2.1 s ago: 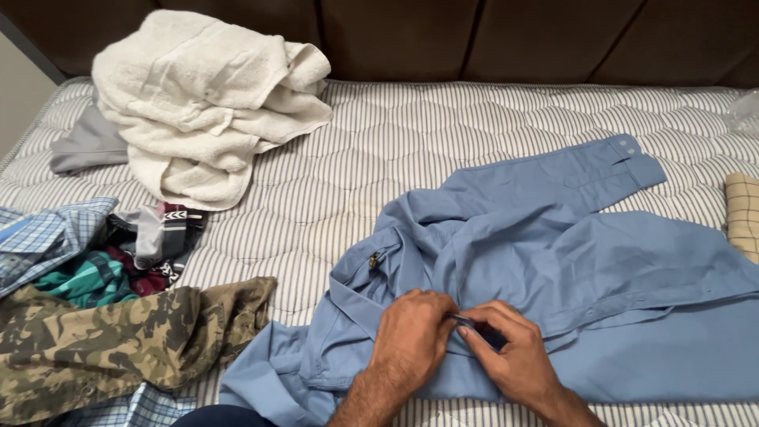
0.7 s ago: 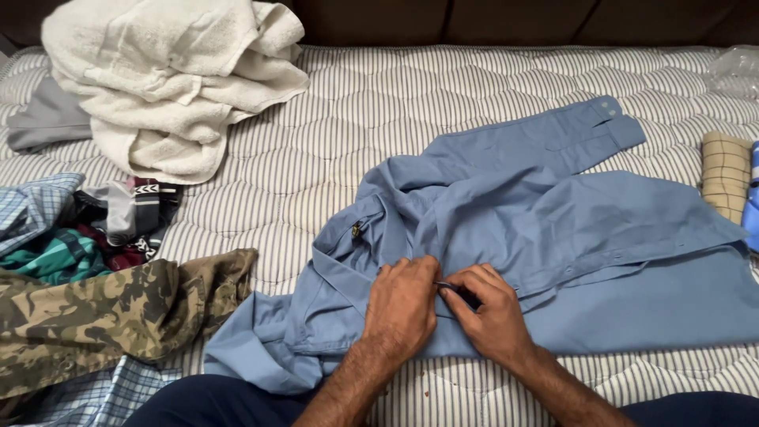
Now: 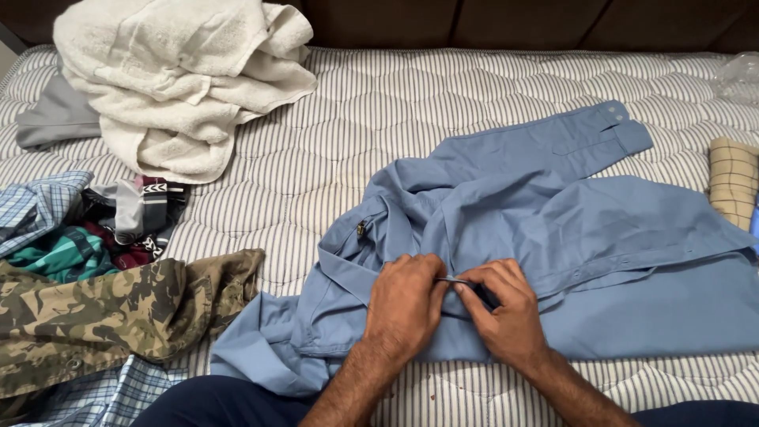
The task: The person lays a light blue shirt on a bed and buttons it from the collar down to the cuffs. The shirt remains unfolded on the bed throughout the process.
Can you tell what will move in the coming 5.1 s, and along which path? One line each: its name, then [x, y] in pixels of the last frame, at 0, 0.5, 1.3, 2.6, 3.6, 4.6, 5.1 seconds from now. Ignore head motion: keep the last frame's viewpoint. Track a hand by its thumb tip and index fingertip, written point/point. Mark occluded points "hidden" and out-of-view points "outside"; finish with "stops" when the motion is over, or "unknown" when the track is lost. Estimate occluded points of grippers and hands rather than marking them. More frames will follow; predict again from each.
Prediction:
light blue button-up shirt: [516, 255] [518, 253] [499, 240] [503, 222] [481, 220] [505, 262] [500, 257]
left hand: [445, 285]/[439, 278] [442, 290]/[440, 283] [368, 223]/[358, 213] [313, 231]/[282, 216] [350, 230]/[364, 204] [442, 291]/[438, 277] [429, 274]/[430, 257]
right hand: [460, 289]/[462, 280] [456, 291]/[461, 281] [573, 259]/[566, 232] [663, 243]/[693, 216] [658, 268]/[675, 239] unknown

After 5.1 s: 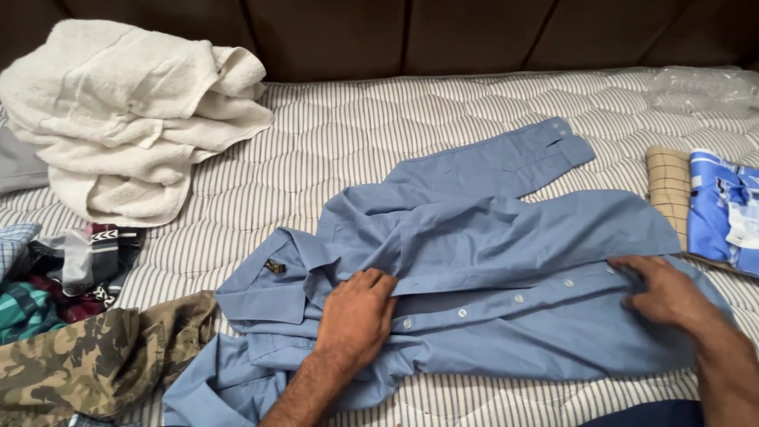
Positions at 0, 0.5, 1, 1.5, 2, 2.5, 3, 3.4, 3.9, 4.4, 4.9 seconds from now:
left hand: [392, 300]/[393, 283] [395, 311]/[405, 278] [405, 306]/[409, 278] [415, 308]/[418, 294] [408, 300]/[402, 303] [420, 319]/[414, 315] [420, 323]/[418, 323] [421, 322]/[419, 330] [422, 322]/[420, 326] [431, 338]/[419, 330] [431, 332]/[419, 324]
right hand: [626, 300]/[616, 270] [613, 263]/[606, 238] [444, 345]/[432, 331] [422, 335]/[418, 320] [427, 334]/[418, 320] [442, 338]/[438, 326] [437, 332]/[437, 324] [445, 337]/[436, 323] [440, 336]/[440, 326] [439, 336]/[440, 326] [439, 334]/[431, 306]

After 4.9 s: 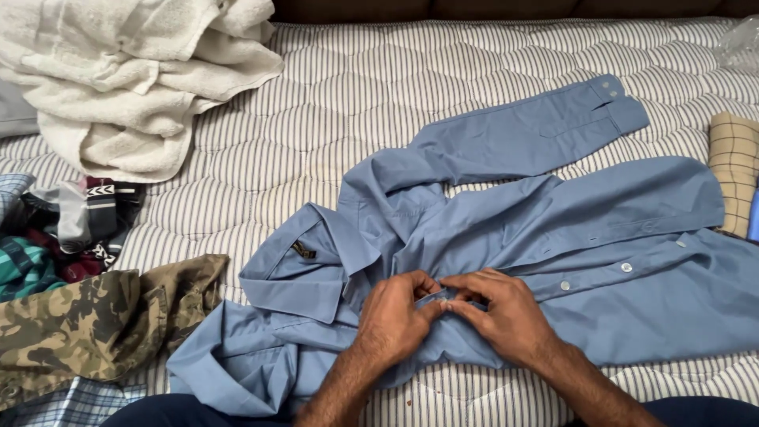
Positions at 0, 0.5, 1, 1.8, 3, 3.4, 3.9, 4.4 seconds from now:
light blue button-up shirt: [484, 256] [483, 255] [483, 253] [482, 251] [473, 258] [464, 268] [476, 265] [465, 251]
left hand: [445, 305]/[432, 295] [443, 302]/[430, 294] [441, 290]/[433, 289] [439, 290]/[437, 285] [369, 289]/[385, 268] [372, 305]/[373, 276] [415, 291]/[422, 275] [450, 301]/[439, 275]
right hand: [452, 306]/[445, 278] [450, 304]/[453, 292] [454, 293]/[456, 284] [455, 292]/[454, 282] [475, 294]/[479, 270] [506, 316]/[499, 277] [595, 257]/[586, 240] [555, 248]/[560, 211]

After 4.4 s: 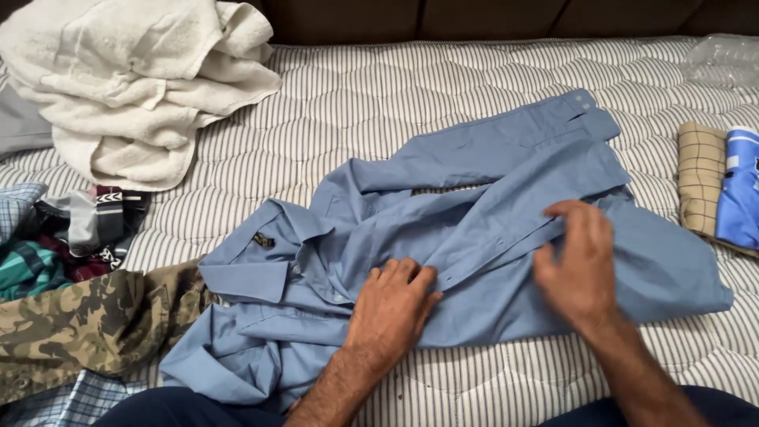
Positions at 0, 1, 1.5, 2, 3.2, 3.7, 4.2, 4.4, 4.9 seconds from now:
light blue button-up shirt: [457, 255] [469, 265] [465, 265] [456, 256] [462, 266] stops
left hand: [442, 302]/[431, 277] [459, 327]/[453, 314] [448, 294]/[441, 300] [439, 273]/[433, 280] [446, 284]/[443, 288] [452, 292]/[449, 296] [459, 306]/[455, 309] [458, 309]/[448, 306] [453, 306]/[446, 301]
right hand: [544, 251]/[548, 216] [474, 330]/[475, 314] [461, 322]/[466, 300] [451, 321]/[446, 299] [468, 312]/[466, 300] [469, 307]/[470, 298] [468, 308]/[472, 301] [466, 311]/[473, 301] [461, 312]/[465, 303]

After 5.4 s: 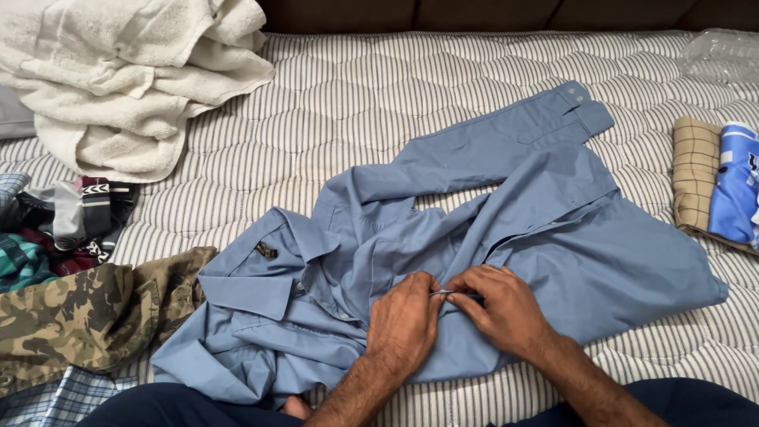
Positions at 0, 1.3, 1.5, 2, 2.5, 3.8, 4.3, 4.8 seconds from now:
left hand: [441, 294]/[431, 290] [439, 287]/[434, 285] [439, 288]/[434, 285] [433, 293]/[429, 276] [436, 287]/[428, 272] [435, 296]/[424, 293] [434, 290]/[426, 284] [434, 291]/[430, 289]

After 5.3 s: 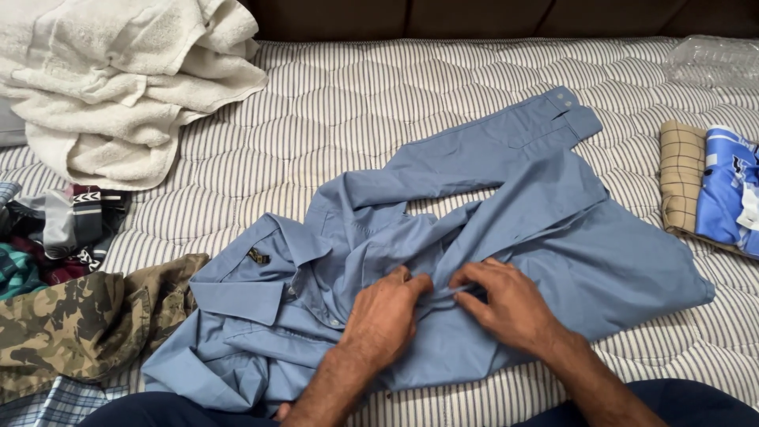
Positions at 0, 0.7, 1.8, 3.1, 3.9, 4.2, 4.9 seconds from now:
light blue button-up shirt: [442, 263] [427, 272] [437, 270] stops
left hand: [403, 304]/[423, 286] [393, 311]/[393, 286] [427, 291]/[420, 286] [432, 290]/[430, 293] [429, 293]/[428, 298] [431, 296]/[430, 301] [438, 303]/[433, 300]
right hand: [457, 297]/[458, 284] [459, 302]/[446, 275] [452, 318]/[447, 302] [447, 302]/[447, 292] [445, 305]/[443, 297] [446, 299]/[446, 292] [441, 304]/[444, 290]

